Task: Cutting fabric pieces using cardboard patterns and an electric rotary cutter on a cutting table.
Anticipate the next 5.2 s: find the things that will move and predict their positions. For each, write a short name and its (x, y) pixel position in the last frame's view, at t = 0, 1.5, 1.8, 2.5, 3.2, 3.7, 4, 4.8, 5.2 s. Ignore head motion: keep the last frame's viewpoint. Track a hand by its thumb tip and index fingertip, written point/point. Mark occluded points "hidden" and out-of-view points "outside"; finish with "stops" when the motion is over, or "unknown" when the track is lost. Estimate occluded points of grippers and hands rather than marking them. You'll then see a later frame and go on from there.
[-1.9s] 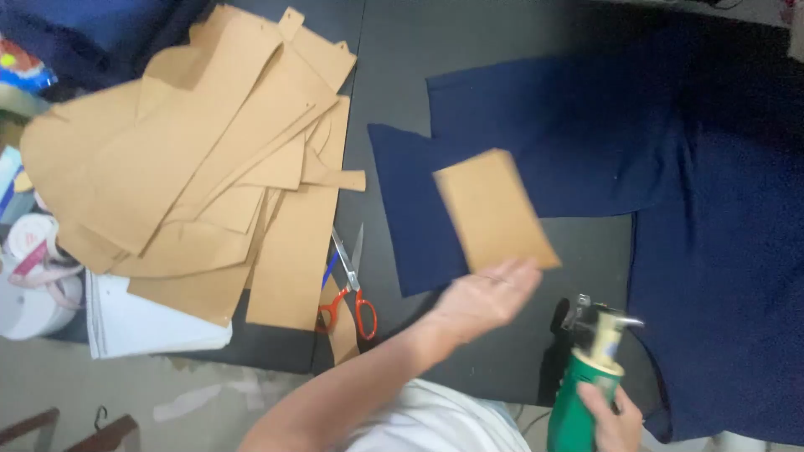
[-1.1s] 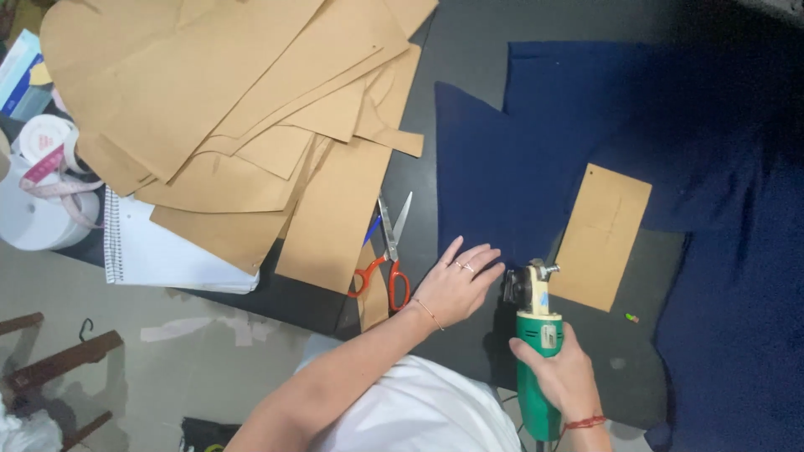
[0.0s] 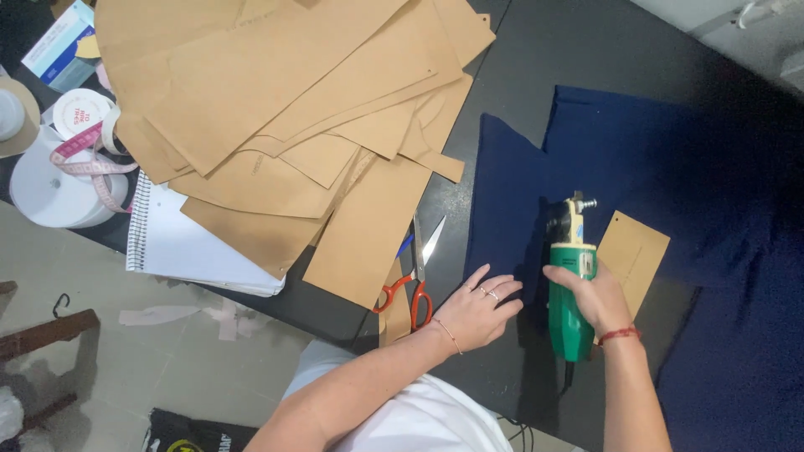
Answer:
green electric rotary cutter: (572, 276) (583, 364) (566, 343) (534, 324) (499, 312) (538, 326) (599, 366) (539, 386) (538, 366)
small cut navy fabric piece: hidden (494, 235) (495, 237) (495, 232) (493, 223) (496, 235) (498, 232) (433, 284) (429, 284)
left hand: (509, 315)/(520, 303) (459, 344)/(474, 337) (455, 339)/(472, 326) (451, 344)/(468, 330) (447, 349)/(466, 334) (452, 353)/(468, 344) (489, 347)/(496, 328) (471, 324)/(491, 314) (468, 329)/(489, 321)
right hand: (537, 271)/(565, 268) (596, 404)/(584, 364) (577, 382)/(568, 344) (545, 362)/(538, 324) (502, 351)/(500, 310) (526, 361)/(528, 313) (572, 385)/(590, 354) (518, 390)/(543, 373) (515, 372)/(537, 360)

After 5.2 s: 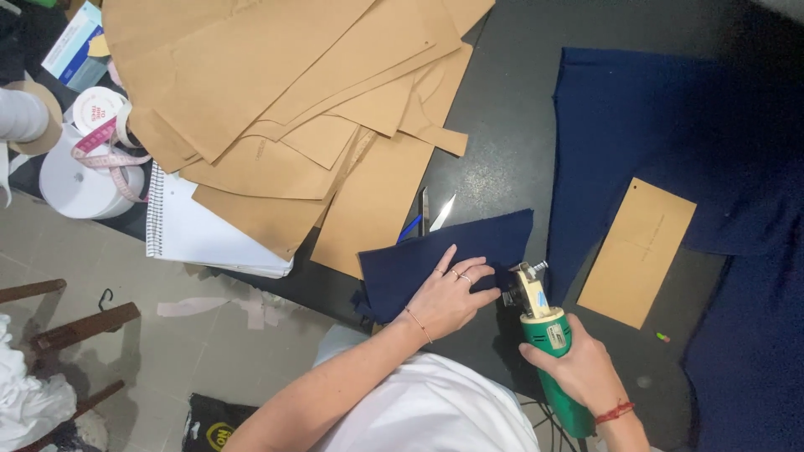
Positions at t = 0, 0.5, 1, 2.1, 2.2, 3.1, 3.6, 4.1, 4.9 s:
green electric rotary cutter: (548, 339) (540, 302) (533, 269) (636, 378) (630, 379) (621, 373) stops
small cut navy fabric piece: (433, 260) (433, 262) (426, 263) (492, 259) (460, 264) (443, 269) (449, 244) (432, 225) outside
navy fabric scraps: hidden hidden hidden (540, 233) (535, 237) (251, 341) (134, 291) hidden hidden
left hand: (474, 303)/(496, 295) (477, 302)/(494, 296) (476, 299)/(493, 292) (488, 284)/(478, 271) (519, 253)/(512, 237) (266, 338)/(260, 333) (164, 293)/(139, 277) (207, 7)/outside outside
right hand: (522, 345)/(547, 333) (513, 310)/(539, 296) (502, 280)/(537, 265) (596, 381)/(666, 395) (591, 381)/(660, 391) (484, 274)/(511, 260) (474, 233)/(493, 233) (446, 231)/(467, 227) outside

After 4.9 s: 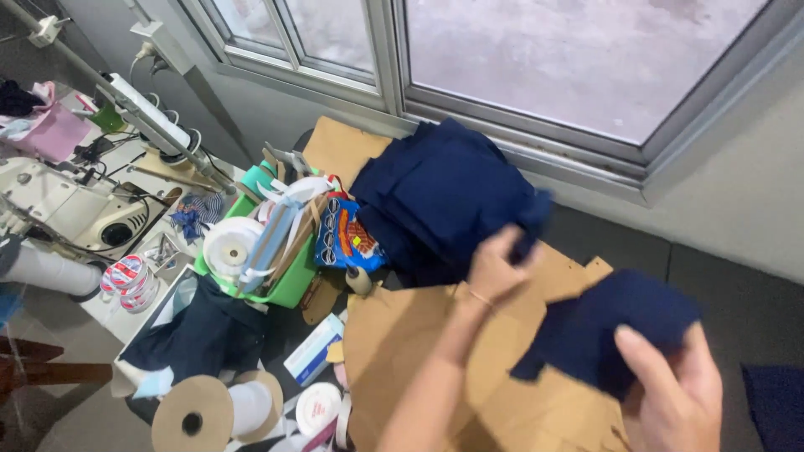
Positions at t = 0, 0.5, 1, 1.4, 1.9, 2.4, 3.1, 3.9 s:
stack of cut navy fabric pieces: (450, 195) (457, 210) (427, 198) stops
left hand: (538, 249)/(527, 248) (560, 304)/(556, 295) (442, 249)/(421, 220) outside outside outside unknown
right hand: (623, 334)/(640, 299) (490, 180)/(487, 155) outside outside outside outside unknown

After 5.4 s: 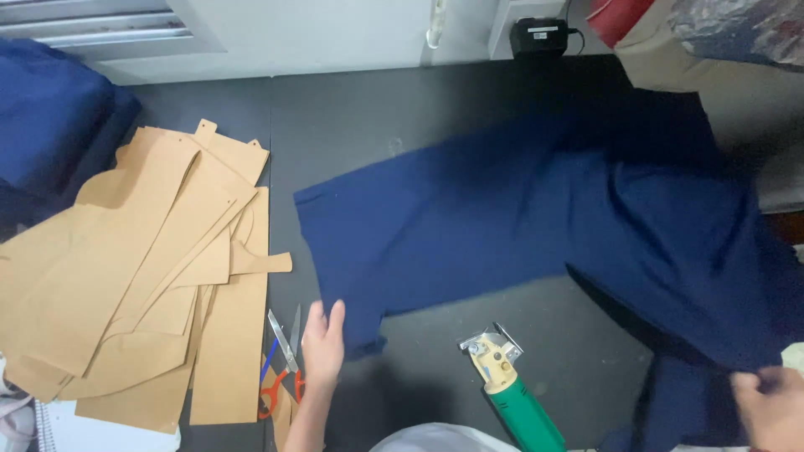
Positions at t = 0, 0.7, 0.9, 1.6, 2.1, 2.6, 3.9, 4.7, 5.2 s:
large navy fabric sheet: (578, 220) (563, 233) (568, 235) (582, 245) (576, 240) (563, 203) stops
cardboard pattern with rounded corner: hidden hidden hidden hidden hidden hidden (80, 196) (80, 196) (144, 192)
left hand: (337, 304)/(335, 316) (349, 391)/(357, 363) (348, 367)/(337, 377) (507, 205)/(504, 177) (452, 205)/(442, 175) (412, 257)/(404, 224) (272, 358)/(276, 358) (111, 271)/(109, 259) (97, 220)/(87, 220)
right hand: (745, 377)/(760, 375) (641, 335)/(643, 333) (652, 343)/(660, 338) (681, 339)/(693, 343) (509, 210)/(510, 190) (462, 231)/(461, 217) (364, 365)/(354, 356) unknown

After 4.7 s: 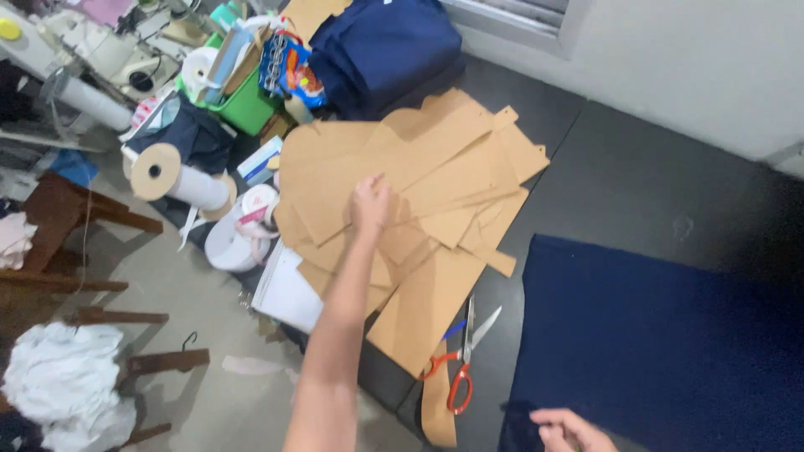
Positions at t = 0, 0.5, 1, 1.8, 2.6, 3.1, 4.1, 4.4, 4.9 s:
cardboard pattern with rounded corner: (408, 123) (435, 139) (453, 69) (654, 337) (627, 326) (637, 326) (505, 279) (490, 321) (376, 270)
stack of cardboard patterns: (402, 195) (402, 195) (402, 195) (402, 195) (402, 195) (402, 195) (385, 179) (373, 161) (368, 160)
left hand: (384, 184)/(382, 174) (388, 140)/(381, 136) (354, 99)/(373, 91) (540, 330)/(557, 329) (512, 370)/(533, 365) (492, 376)/(510, 374) (334, 263)/(344, 258) (285, 195)/(293, 196) (331, 301)/(337, 317)

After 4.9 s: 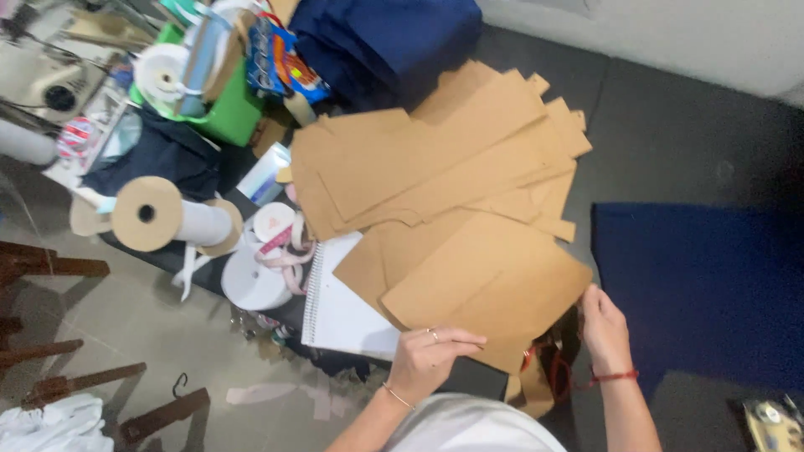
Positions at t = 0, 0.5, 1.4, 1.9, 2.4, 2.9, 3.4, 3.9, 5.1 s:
cardboard pattern with rounded corner: (490, 286) (491, 275) hidden hidden hidden hidden hidden hidden (578, 247)
stack of cardboard patterns: (433, 157) (433, 157) (436, 158) (434, 157) (434, 153) (428, 144) (421, 134) (421, 135) (441, 146)
left hand: (465, 336)/(476, 351) (452, 329)/(462, 340) (398, 240)/(414, 228) (403, 247)/(417, 229) (384, 232)/(385, 216) (424, 237)/(419, 204) (404, 209)/(395, 206) (403, 213)/(395, 205) (414, 224)/(414, 214)
right hand: (591, 286)/(572, 294) (557, 290)/(565, 297) (528, 290)/(541, 279) (538, 288)/(560, 260) (489, 214)/(499, 216) (442, 206)/(443, 191) (500, 218)/(512, 210) (506, 221)/(516, 202) (638, 294)/(638, 282)

